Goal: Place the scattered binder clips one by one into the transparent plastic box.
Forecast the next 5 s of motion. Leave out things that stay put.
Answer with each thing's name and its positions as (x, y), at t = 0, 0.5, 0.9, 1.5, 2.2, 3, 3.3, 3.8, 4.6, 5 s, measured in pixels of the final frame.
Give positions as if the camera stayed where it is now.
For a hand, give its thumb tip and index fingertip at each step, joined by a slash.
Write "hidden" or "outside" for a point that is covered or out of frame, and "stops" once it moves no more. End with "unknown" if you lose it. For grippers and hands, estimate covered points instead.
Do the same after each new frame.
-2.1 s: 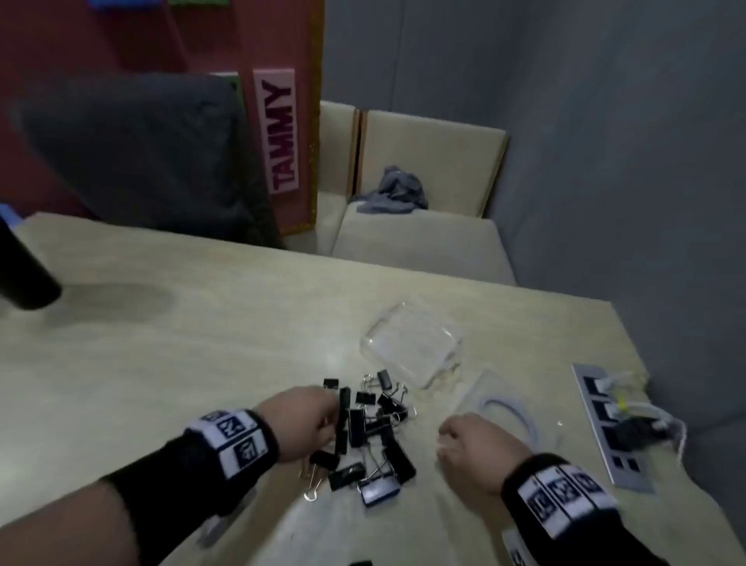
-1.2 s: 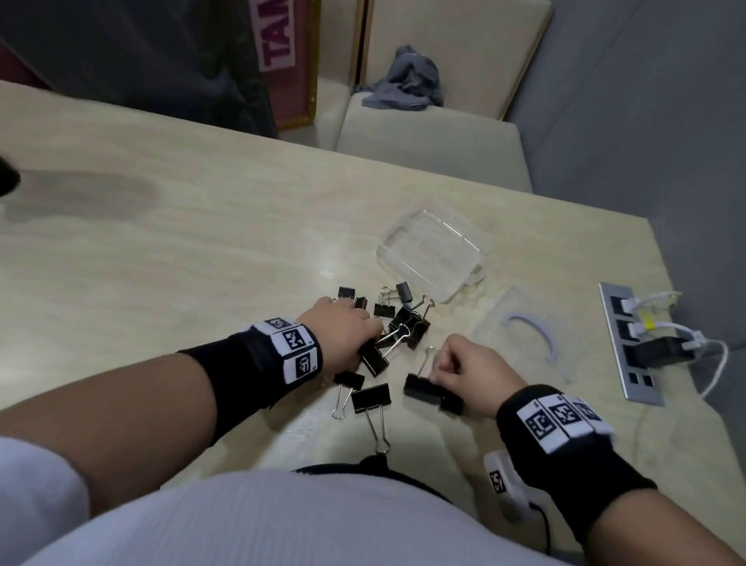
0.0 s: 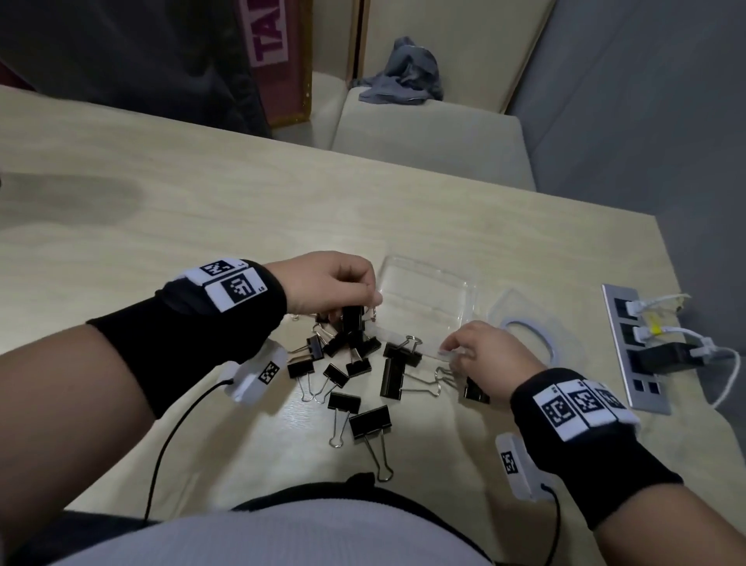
large black binder clip: (352, 317) (356, 301) (360, 302) (381, 307) (395, 304) (388, 311) (378, 324) (380, 320) (379, 314) (379, 314)
large black binder clip: hidden (367, 326) (386, 324) (435, 331) (436, 330) (435, 332) (434, 332) (434, 332) (406, 316) (406, 316)
large black binder clip: (476, 390) (461, 338) (435, 323) (465, 307) (477, 312) (474, 309) (463, 302) (444, 304) (436, 330) (436, 330)
large black binder clip: (402, 354) (402, 354) (402, 354) (402, 354) (402, 354) (402, 354) (402, 354) (402, 354) (415, 379) (420, 389)
left hand: (381, 303)/(367, 305) (381, 283)/(387, 287) (380, 285)/(387, 285) (395, 292)/(395, 276) (408, 288)/(430, 288) (390, 306)/(393, 294) (426, 291)/(420, 291) (393, 289)/(406, 290) (356, 434)/(365, 403) (349, 434)/(380, 402)
right hand: (454, 353)/(441, 349) (451, 307)/(455, 309) (415, 324)/(414, 295) (437, 314)/(452, 291) (468, 300)/(460, 288) (459, 307)/(461, 292) (447, 302)/(452, 287) (442, 308)/(443, 291) (415, 394)/(405, 385) (423, 397)/(409, 371)

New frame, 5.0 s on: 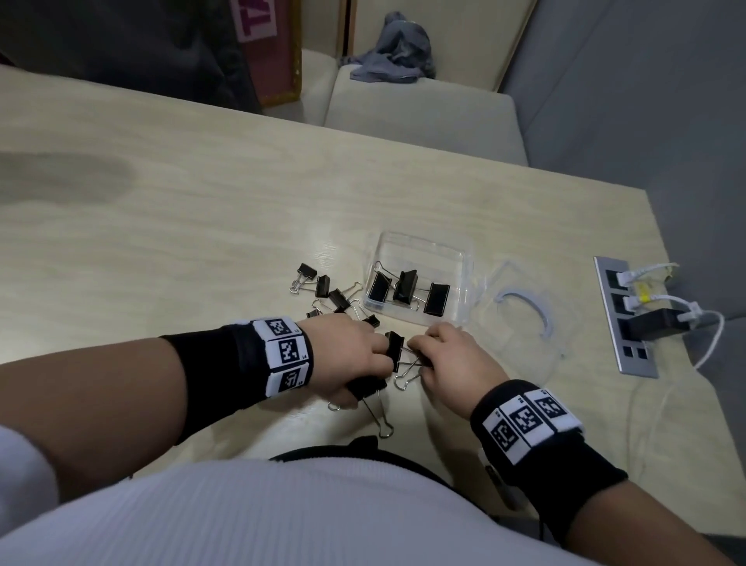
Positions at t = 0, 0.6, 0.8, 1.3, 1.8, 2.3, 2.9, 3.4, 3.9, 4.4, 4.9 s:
large black binder clip: (421, 357) (457, 326) (452, 300) stops
large black binder clip: (366, 385) (357, 371) (356, 373) (384, 276) (397, 286) stops
large black binder clip: (394, 350) (394, 350) (394, 350) (394, 350) (401, 357) (423, 279) (417, 271) (417, 271) (417, 271) hidden hidden
medium black binder clip: (347, 371) (347, 371) (347, 371) (347, 371) (347, 371) (347, 371) (352, 372) (379, 359) (449, 240) (430, 255) (430, 255)
small black binder clip: (307, 272) (307, 272) (307, 272) hidden hidden hidden hidden (306, 295) (378, 231) (406, 233) (406, 233)
left hand: (353, 401)/(382, 371) (337, 386)/(368, 356) (336, 388)/(368, 351) (384, 299)/(387, 254) (362, 300)/(374, 269) (325, 333)/(333, 314) (308, 293)/(324, 277) (302, 300)/(311, 289) (381, 213)/(378, 207) (377, 259)/(389, 250) (390, 310)/(427, 287)
right hand: (423, 365)/(408, 341) (459, 318)/(450, 309) (463, 291)/(455, 278) (455, 307)/(446, 293) (403, 373)/(390, 354) (418, 303)/(413, 271) (367, 396)/(353, 374) (388, 365)/(369, 348) (446, 237)/(466, 225) (424, 298)/(411, 261) (437, 305)/(434, 285)

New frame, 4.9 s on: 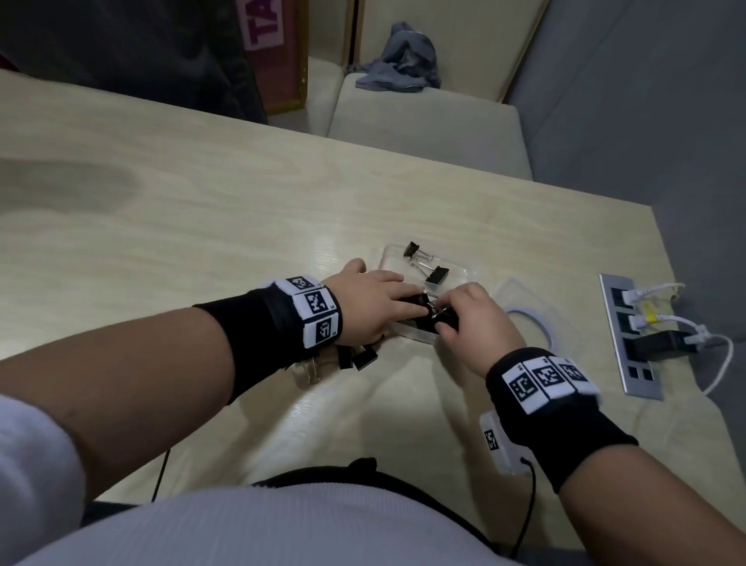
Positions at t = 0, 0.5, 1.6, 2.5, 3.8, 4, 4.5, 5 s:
small black binder clip: hidden hidden (356, 274) (398, 263) hidden hidden hidden hidden
small black binder clip: (371, 338) (371, 338) (400, 370) (443, 276) hidden hidden hidden hidden
small black binder clip: (365, 357) (365, 357) (365, 357) (365, 357) (440, 282) (452, 278) stops
small black binder clip: (305, 352) (305, 352) (305, 352) hidden (403, 269) (402, 271) (399, 273) (395, 277)
left hand: (393, 328)/(430, 305) (370, 309)/(396, 284) (369, 292)/(367, 278) (309, 352)/(320, 309) (407, 279)/(406, 253) (407, 276)/(417, 256) (402, 308)/(425, 293) (338, 315)/(344, 300)
right hand: (441, 323)/(437, 302) (423, 328)/(419, 312) (400, 384)/(388, 369) (403, 318)/(400, 306) (425, 292)/(443, 284) (455, 297)/(456, 291) (445, 316)/(450, 304) (368, 372)/(351, 354)

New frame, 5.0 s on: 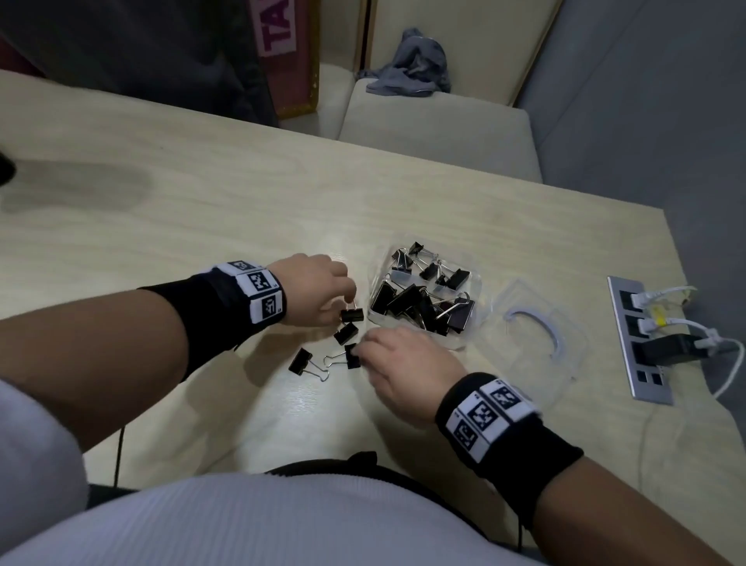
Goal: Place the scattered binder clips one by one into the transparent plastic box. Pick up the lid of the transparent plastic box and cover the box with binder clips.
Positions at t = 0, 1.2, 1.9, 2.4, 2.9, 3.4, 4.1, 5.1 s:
transparent lid with handle: (532, 337) (532, 337) (532, 337) (529, 334) (527, 332) (516, 351) (555, 299) (499, 250)
small black binder clip: (352, 315) (403, 237) (403, 260) hidden hidden hidden hidden hidden
small black binder clip: (352, 356) (335, 353) (382, 363) (450, 263) hidden hidden hidden hidden
small black binder clip: (300, 362) (300, 362) (343, 303) (375, 260) hidden hidden hidden hidden
left hand: (343, 312)/(349, 298) (395, 233)/(398, 219) (312, 374)/(320, 334) (373, 271)/(360, 252) (393, 336)/(405, 281) (383, 343)/(398, 284) (401, 352)/(431, 305) (392, 314)/(388, 286)
right hand: (371, 369)/(355, 350) (374, 342)/(361, 329) (393, 366)/(376, 355) (456, 272)/(458, 241) (479, 358)/(528, 333) (546, 353)/(578, 368) (608, 287)/(633, 294) (549, 242)/(563, 246)

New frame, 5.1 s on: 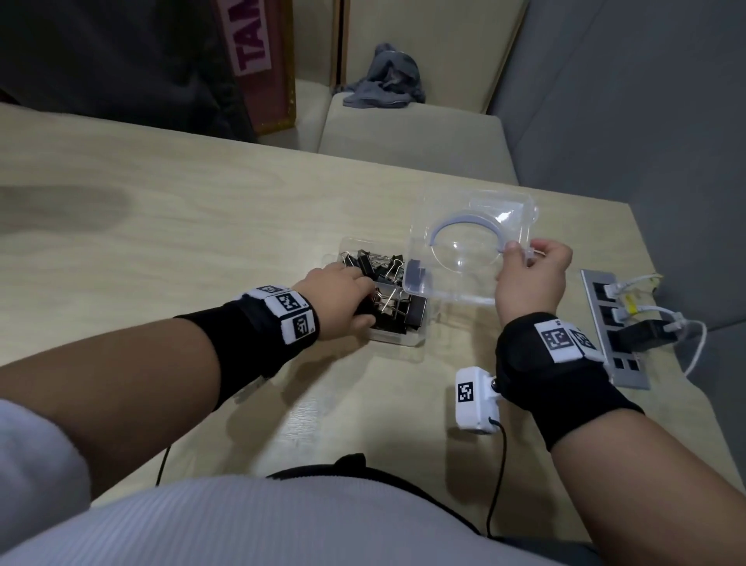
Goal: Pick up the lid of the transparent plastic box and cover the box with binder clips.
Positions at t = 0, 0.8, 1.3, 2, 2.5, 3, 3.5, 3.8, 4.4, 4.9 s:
transparent plastic box: (382, 293) (382, 293) (382, 293) (382, 293) (382, 293) (382, 293) (382, 293) (382, 293) (372, 280) (375, 275)
transparent lid with handle: (470, 249) (483, 253) (485, 259) (472, 259) (406, 276) (381, 276) (386, 286) stops
left hand: (373, 318)/(368, 290) (390, 315)/(384, 301) (385, 280)/(396, 279) (372, 274)/(371, 265) (355, 289)/(347, 277) (341, 271)/(324, 259) (344, 273)/(320, 275) (344, 270)/(324, 272) (347, 272)/(328, 276) (337, 277)/(329, 293)
right hand: (517, 239)/(532, 241) (528, 247)/(543, 247) (531, 251)/(546, 254) (519, 252)/(533, 254) (464, 270)/(466, 267) (435, 288)/(437, 273) (439, 291)/(443, 282) (446, 289)/(444, 283) (443, 293)/(446, 284) (447, 296)/(442, 287)

